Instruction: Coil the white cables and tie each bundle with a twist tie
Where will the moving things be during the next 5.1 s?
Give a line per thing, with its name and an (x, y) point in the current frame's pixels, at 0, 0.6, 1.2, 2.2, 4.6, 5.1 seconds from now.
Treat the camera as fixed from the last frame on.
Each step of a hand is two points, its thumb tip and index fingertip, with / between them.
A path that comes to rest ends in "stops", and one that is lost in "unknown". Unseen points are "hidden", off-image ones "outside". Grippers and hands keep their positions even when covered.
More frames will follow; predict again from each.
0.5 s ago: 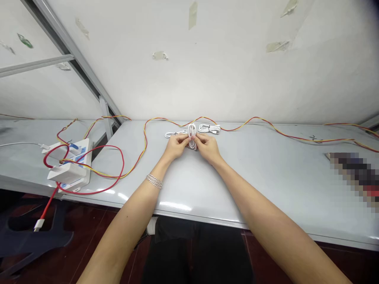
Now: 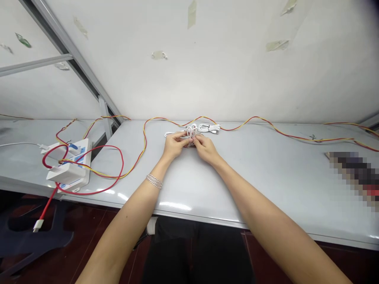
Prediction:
left hand: (194, 140)/(191, 133) (191, 140)/(194, 139) (193, 138)/(194, 142) (194, 143)/(197, 135) unknown
right hand: (192, 137)/(191, 145) (190, 137)/(184, 141) (190, 134)/(189, 135) (196, 136)/(200, 140) (190, 136)/(193, 137) (190, 138)/(189, 139)

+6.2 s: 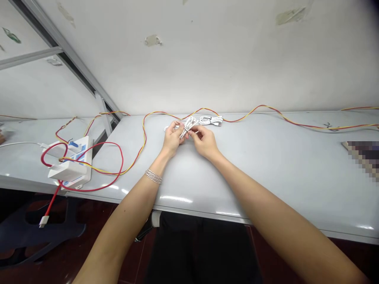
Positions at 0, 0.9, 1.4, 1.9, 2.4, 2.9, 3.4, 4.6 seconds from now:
coiled white cable: (187, 128) (188, 129) (188, 128) (190, 129) (193, 133) (196, 140) (195, 140) (191, 133)
left hand: (187, 121)/(182, 127) (188, 121)/(186, 128) (188, 121)/(186, 129) (189, 124)/(186, 125) (193, 127)/(190, 133) (198, 134)/(193, 131) (198, 135)/(190, 137) (194, 132)/(187, 133)
right hand: (190, 132)/(187, 133) (192, 133)/(189, 134) (193, 133)/(190, 134) (192, 133)/(189, 133) (194, 135)/(193, 128) (191, 135)/(195, 128) (190, 131)/(196, 128) (191, 132)/(191, 131)

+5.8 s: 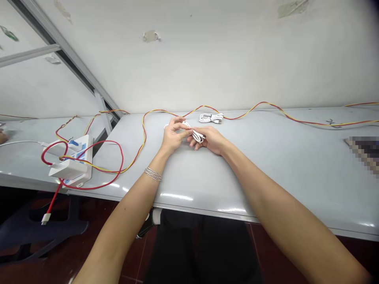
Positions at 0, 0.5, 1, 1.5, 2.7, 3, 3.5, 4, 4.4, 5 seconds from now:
coiled white cable: (194, 133) (192, 130) (192, 131) (193, 130) (192, 129) stops
right hand: (191, 129)/(188, 135) (189, 131)/(189, 131) (189, 134)/(190, 131) (189, 133)/(191, 130) (187, 132)/(188, 130) (188, 131)/(188, 127) (189, 130)/(188, 127) (193, 122)/(190, 129) (187, 132)/(190, 128) (188, 137)/(191, 121)

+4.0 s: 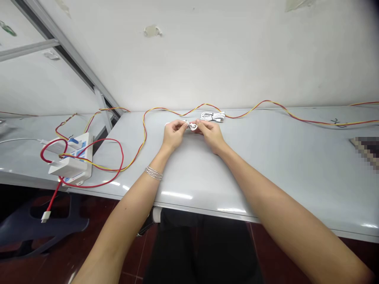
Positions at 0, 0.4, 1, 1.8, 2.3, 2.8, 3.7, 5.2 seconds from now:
right hand: (194, 120)/(191, 128) (188, 131)/(191, 127) (189, 135)/(192, 119) (189, 136)/(191, 120) (190, 135)/(190, 127) (190, 130)/(188, 127) (191, 134)/(191, 118) (190, 130)/(189, 124)

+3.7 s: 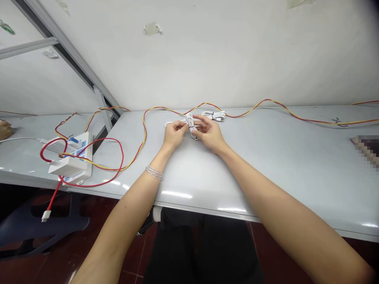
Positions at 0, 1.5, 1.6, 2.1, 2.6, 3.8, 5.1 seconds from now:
coiled white cable: (192, 126) (193, 126) (193, 126) (199, 122) (209, 121) (213, 121) (213, 121)
coiled white cable: (168, 123) (168, 123) (168, 123) (168, 123) (181, 127) (190, 132) (194, 133)
left hand: (189, 125)/(189, 128) (196, 127)/(191, 128) (196, 127)/(191, 128) (184, 124)/(184, 122) (177, 129)/(180, 125) (186, 132)/(188, 129) (190, 133)/(193, 133)
right hand: (191, 133)/(191, 117) (191, 130)/(189, 123) (190, 129)/(189, 123) (198, 131)/(196, 115) (217, 128)/(210, 121) (192, 135)/(194, 124) (197, 133)/(193, 123)

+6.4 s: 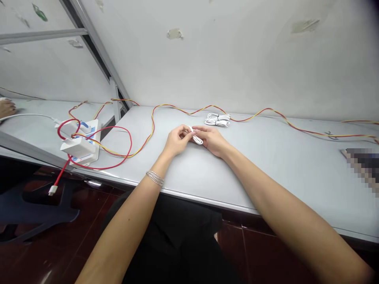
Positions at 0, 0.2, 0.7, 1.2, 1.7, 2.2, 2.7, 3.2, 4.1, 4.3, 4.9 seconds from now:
right hand: (191, 133)/(190, 130) (190, 135)/(189, 133) (191, 136)/(192, 127) (192, 136)/(195, 123) stops

